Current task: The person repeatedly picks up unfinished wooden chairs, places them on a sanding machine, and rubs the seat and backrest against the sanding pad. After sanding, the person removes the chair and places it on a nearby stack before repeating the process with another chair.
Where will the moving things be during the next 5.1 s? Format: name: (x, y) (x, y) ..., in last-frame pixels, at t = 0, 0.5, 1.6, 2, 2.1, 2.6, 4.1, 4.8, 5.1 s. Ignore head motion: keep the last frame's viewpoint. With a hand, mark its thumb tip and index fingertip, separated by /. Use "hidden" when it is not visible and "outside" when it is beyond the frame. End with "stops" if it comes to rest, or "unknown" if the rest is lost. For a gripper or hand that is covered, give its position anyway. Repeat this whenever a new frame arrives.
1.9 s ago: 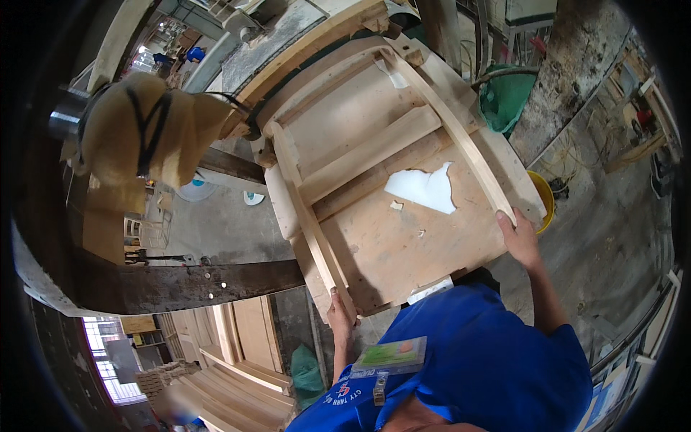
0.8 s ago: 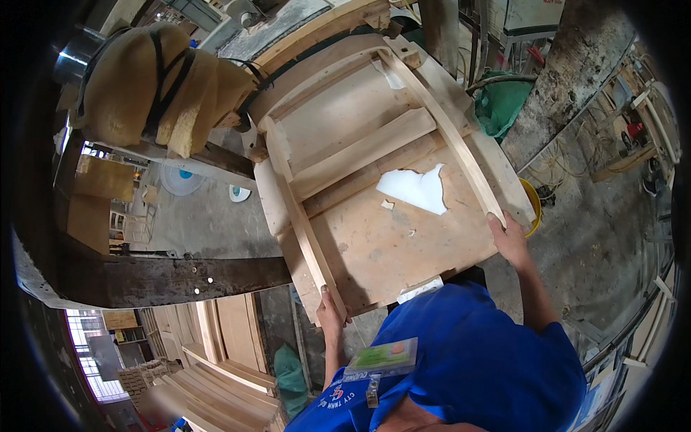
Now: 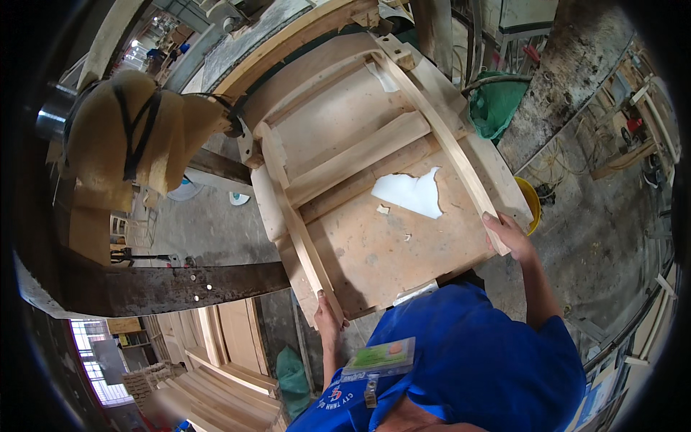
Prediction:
wooden chair frame with curved backrest: (358, 158) (361, 157) (358, 155) (358, 156) (359, 156) (358, 157) (386, 224) (412, 234) (406, 237)
left hand: (319, 294)/(338, 301) (317, 295)/(336, 302) (317, 295)/(333, 300) (319, 292)/(335, 297) (320, 290)/(336, 296) (316, 292)/(333, 291) (338, 357)/(354, 359) (352, 242)/(348, 243) (377, 186)/(370, 188)
right hand: (486, 215)/(484, 223) (489, 214)/(483, 227) (491, 212)/(484, 224) (492, 211)/(484, 223) (492, 210)/(483, 222) (490, 207)/(480, 220) (521, 297)/(509, 299) (511, 280)/(525, 260) (479, 250)/(485, 228)

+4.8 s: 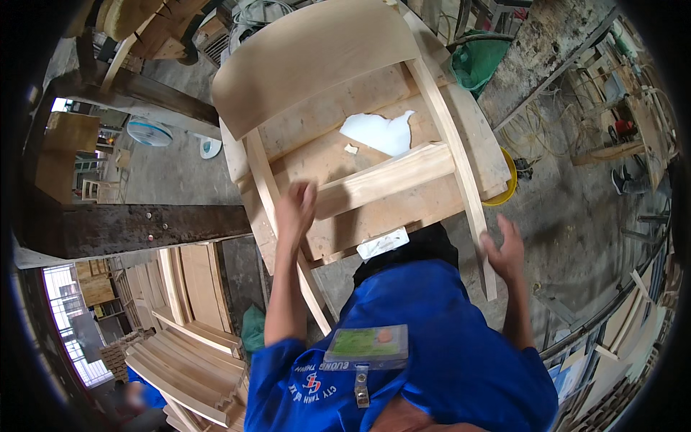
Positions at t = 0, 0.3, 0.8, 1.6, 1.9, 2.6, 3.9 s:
large white foam sheet scrap: (379, 132) (376, 133) (373, 134) (376, 147) stops
small torn white foam piece: hidden hidden hidden (355, 119) (392, 70) (394, 72) (408, 99)
left hand: (313, 184)/(309, 186) (343, 128)/(336, 131) (360, 159)/(359, 152) (350, 114)/(352, 110) (385, 59)/(380, 54) (392, 68)/(389, 65) (402, 100)/(404, 95)
right hand: (485, 237)/(500, 217) (451, 195)/(458, 172) (372, 152)/(371, 147) (406, 134)/(414, 112) (428, 138)/(446, 122) (424, 140)/(444, 126) (429, 136)/(447, 124)

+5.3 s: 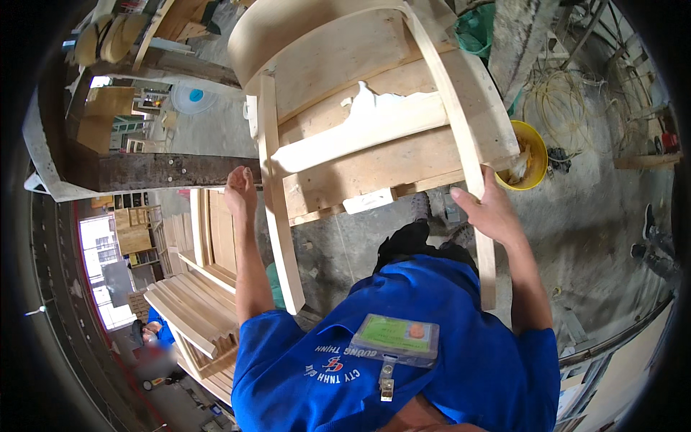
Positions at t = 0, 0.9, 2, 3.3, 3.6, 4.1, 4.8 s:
wooden chair frame with curved backrest: (362, 132) (380, 184) (623, 386) (601, 384) (612, 375) (621, 365) (621, 365)
left hand: (254, 162)/(250, 161) (285, 191)/(288, 202) unknown
right hand: (457, 191)/(477, 172) (465, 264)/(483, 248) outside (607, 406)/(602, 398) (617, 395)/(611, 387) (621, 380)/(613, 379) (652, 286)/(647, 289)

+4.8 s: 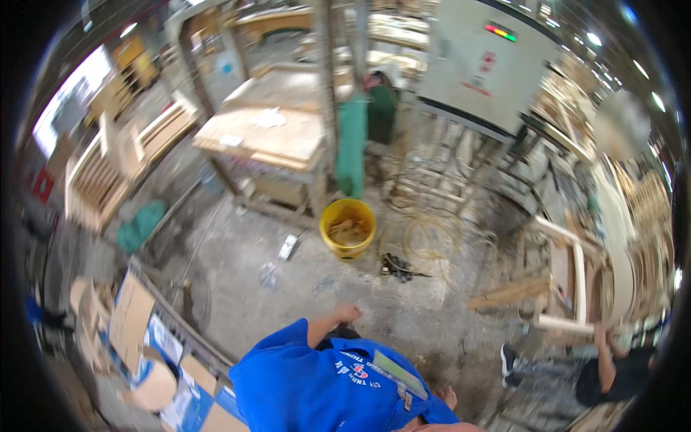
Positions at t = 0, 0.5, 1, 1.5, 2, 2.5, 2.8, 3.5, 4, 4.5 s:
H-shaped wooden chair frame: (160, 122) (160, 122) (160, 122) (160, 122) (160, 122) (160, 122) (160, 122) (158, 126) (154, 126) (148, 102)
left hand: (366, 315)/(361, 313) (245, 330)/(249, 335) (247, 330)/(255, 333) (215, 302)/(223, 304) (192, 282)/(197, 287) (147, 244)/(152, 248) (149, 213)/(152, 215) (147, 162)/(147, 167) (138, 159)/(140, 166) (127, 146)/(123, 150)
right hand: (454, 384)/(446, 387) (388, 262)/(389, 267) (304, 249)/(308, 253) (278, 224)/(280, 225) (238, 222)/(240, 224) (197, 196)/(199, 199) (193, 158)/(193, 159) (194, 119)/(200, 116) (191, 118)/(192, 118) (180, 124)/(184, 126)

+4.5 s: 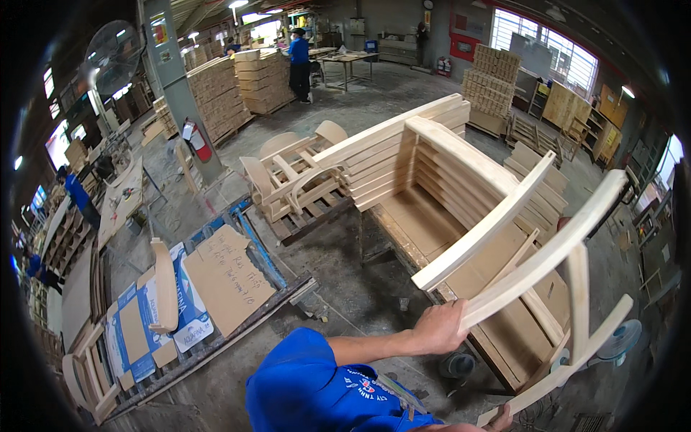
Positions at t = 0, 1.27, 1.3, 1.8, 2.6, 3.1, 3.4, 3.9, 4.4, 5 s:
H-shaped wooden chair frame: (578, 297) outside outside outside hidden hidden hidden hidden hidden hidden
curved wooden backrest panel: (165, 287) (165, 287) (165, 287) (165, 287) (165, 287) (165, 287) (165, 287) (161, 286) (128, 301) hidden
left hand: (464, 328)/(461, 308) (288, 347)/(291, 335) (289, 351)/(292, 340) (314, 416)/(318, 404) outside outside outside outside outside unknown
right hand: (506, 398)/(502, 400) outside outside outside outside outside outside (166, 339)/(164, 336) (93, 294)/(97, 288) (63, 360)/(69, 373)

